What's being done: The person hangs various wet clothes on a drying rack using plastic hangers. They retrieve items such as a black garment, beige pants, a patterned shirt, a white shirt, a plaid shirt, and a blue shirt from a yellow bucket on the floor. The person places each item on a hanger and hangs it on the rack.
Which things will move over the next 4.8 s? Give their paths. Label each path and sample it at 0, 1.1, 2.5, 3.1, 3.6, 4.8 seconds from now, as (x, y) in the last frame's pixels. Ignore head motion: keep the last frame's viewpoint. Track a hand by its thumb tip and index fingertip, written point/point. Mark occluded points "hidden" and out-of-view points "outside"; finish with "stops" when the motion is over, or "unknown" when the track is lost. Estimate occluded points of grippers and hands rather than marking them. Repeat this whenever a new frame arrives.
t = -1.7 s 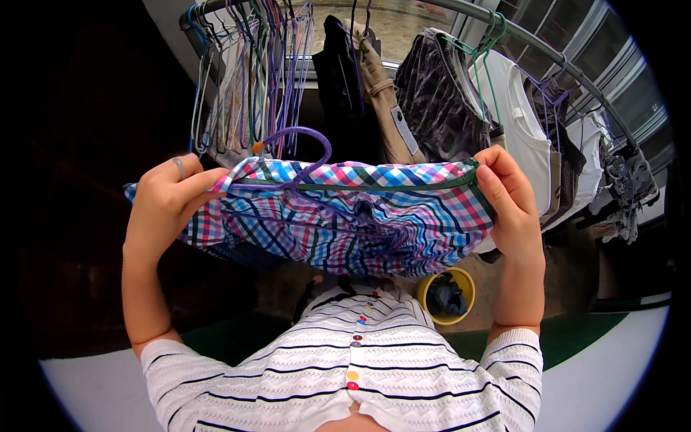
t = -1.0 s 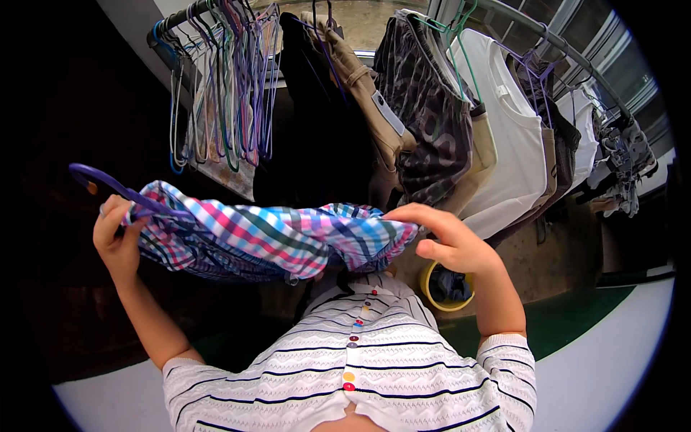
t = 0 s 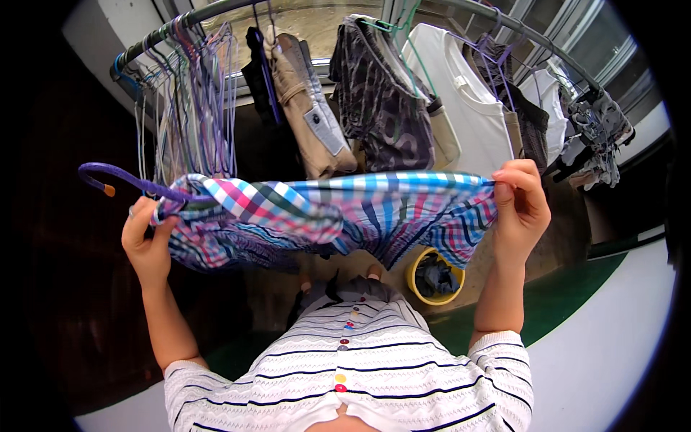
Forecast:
plaid shirt: (329, 218) (559, 237) (578, 169) (569, 153) stops
purple hanger with orange tip: (178, 198) (620, 220) (604, 99) hidden hidden hidden
blue jeans: (436, 276) (436, 276) (436, 276) (436, 276) (429, 279) (556, 272)
left hand: (178, 216)/(169, 207) (505, 223)/(515, 201) (499, 242)/(497, 204) (450, 279)/(452, 263) (420, 269)/(421, 268) (534, 284)/(550, 276)
right hand: (492, 182)/(494, 177) (598, 238)/(604, 227) (593, 103)/(596, 106) (560, 220)/(572, 217) (412, 278)/(423, 279) (582, 284)/(581, 287)

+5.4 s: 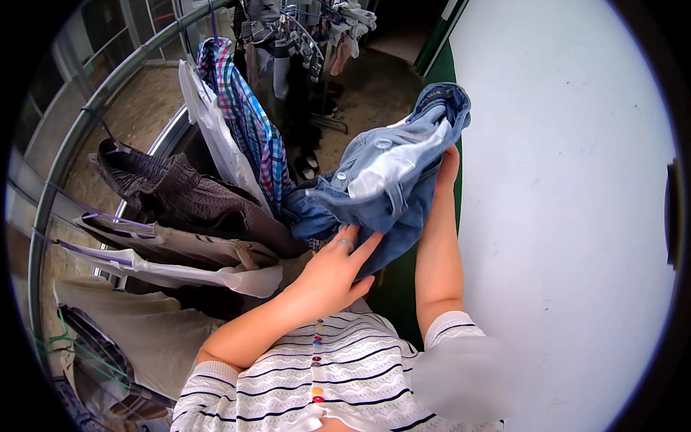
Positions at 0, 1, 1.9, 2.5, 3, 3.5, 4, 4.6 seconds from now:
blue jeans: (383, 184) (270, 281) outside outside outside outside outside outside
khaki pants: (143, 426) (143, 426) (143, 426) (112, 416) outside stops
left hand: (368, 275)/(378, 238) (221, 318)/(212, 317) outside outside outside outside outside outside
right hand: (434, 129)/(414, 120) (351, 195)/(322, 198) (230, 425)/outside outside outside (110, 426)/(105, 414) (110, 429)/(107, 419) outside

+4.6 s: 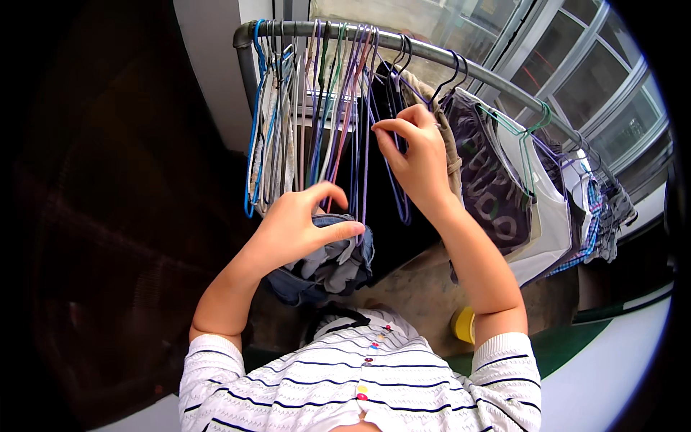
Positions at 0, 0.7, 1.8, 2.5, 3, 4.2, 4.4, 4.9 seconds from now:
blue jeans: (324, 262) (368, 268) (371, 289) (361, 288) (414, 301) (555, 276) (555, 272) (545, 276)
light purple hanger: (364, 151) (358, 155) (371, 148) (442, 221) (434, 268) (551, 269) (546, 279) (538, 288)
left hand: (355, 228)/(341, 203) (351, 218)/(349, 226) (391, 229)/(381, 233) (348, 262)/(354, 252) (388, 294)/(401, 288) (556, 247)/(564, 242) (563, 243)/(570, 238) (553, 271)/(560, 257)
right hand: (382, 137)/(381, 129) (407, 142)/(400, 111) (391, 128)/(408, 90) (487, 200)/(479, 247) (457, 318)/(466, 318) (554, 274)/(561, 258) (547, 283)/(554, 275) (542, 286)/(549, 285)

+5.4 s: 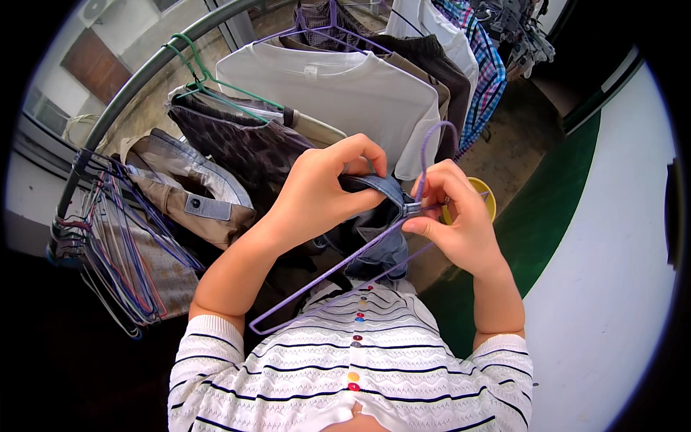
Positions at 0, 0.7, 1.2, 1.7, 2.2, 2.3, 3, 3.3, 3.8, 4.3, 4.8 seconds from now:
plaid shirt: (484, 76) (484, 76) (484, 76) (484, 76) (484, 76) (484, 76) (484, 76) (484, 76) (484, 76) (463, 83) (440, 100)
blue jeans: (378, 221) (417, 208) (427, 187) (417, 148) (417, 211) (415, 209) (439, 197) (520, 186) (565, 126) (552, 91) (497, 56)
light purple hanger: (410, 216) (498, 165) (525, 150) (472, 57) (403, 187) (376, 157) (478, 135) (564, 150) (586, 62) (548, 45) outside
white T-shirt with blue print: (437, 38) (437, 38) (437, 38) (437, 38) (437, 38) (437, 38) (437, 38) (437, 38) (437, 38) (444, 54) (435, 33)
left hand: (373, 195)/(373, 172) (341, 208)/(352, 180) (359, 190)/(340, 144) (391, 158)/(371, 157) (279, 252)/(255, 235) (253, 233)/(230, 219) (348, 215)/(344, 192) (467, 229)/(478, 206) (492, 71)/(481, 41) (482, 62)/(482, 56) (475, 63)/(485, 59)
right hand: (407, 221)/(421, 189) (499, 166)/(503, 137) (514, 151)/(526, 126) (442, 179)/(471, 170) (508, 184)/(511, 168) (518, 174)/(519, 156) (516, 185)/(512, 180) (511, 161)/(516, 167) (588, 86)/(575, 73) (560, 67)/(545, 62) outside/(469, 1)

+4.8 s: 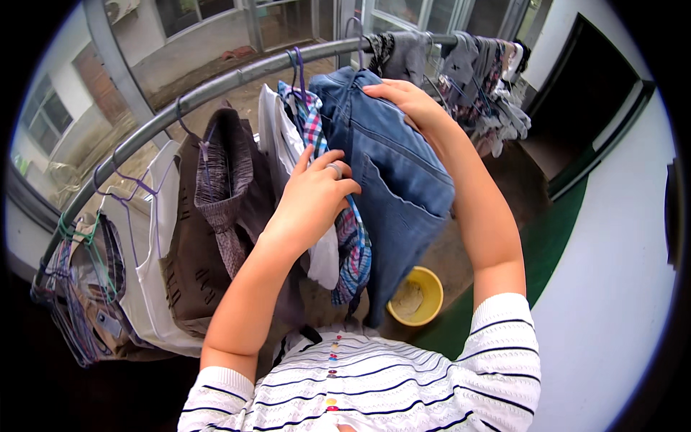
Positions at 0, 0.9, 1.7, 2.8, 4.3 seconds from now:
plaid shirt: (343, 216) (291, 162) stops
blue jeans: (389, 178) (231, 240) stops
cream shorts: (407, 298) (407, 298) (401, 295) (497, 226) (194, 319)
white T-shirt with blue print: (292, 162) hidden hidden hidden (74, 364)
left hand: (339, 201)/(355, 193) (397, 302)/(403, 296) (391, 274)/(395, 267) (473, 254)/(492, 249) (139, 338)/(124, 322)
right hand: (366, 89)/(358, 93) (416, 310)/(417, 306) (391, 284)/(391, 287) (527, 240)/(513, 224) (226, 248)/(215, 231)

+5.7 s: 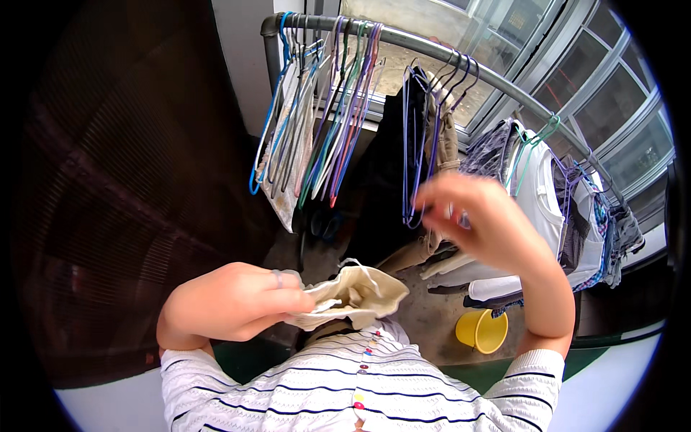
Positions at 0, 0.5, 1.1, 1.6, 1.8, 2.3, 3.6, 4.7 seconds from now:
cream shorts: (351, 297) (308, 266) (334, 274) (355, 281) (360, 283) (387, 290) (478, 288) (519, 317)
pink hanger: (353, 130) (353, 130) (375, 137) (432, 151) (447, 180) (505, 267) (521, 296) (568, 279)
khaki pants: (441, 135) (441, 135) (441, 135) (441, 135) (441, 135) (441, 135) (441, 135) (428, 168)
left hand: (291, 322)/(309, 309) (290, 305)/(304, 292) (301, 290)/(314, 285) (325, 284)/(338, 282) (322, 280)/(339, 277) (337, 288)/(356, 289) (437, 282)/(468, 253) (414, 216)/(423, 214)
right hand: (429, 227)/(427, 207) (403, 115)/(409, 107) (382, 99)/(388, 102) (447, 113)/(441, 112) (465, 206)/(474, 177) (534, 263)/(515, 265) (517, 291)/(516, 293) (561, 274)/(556, 268)

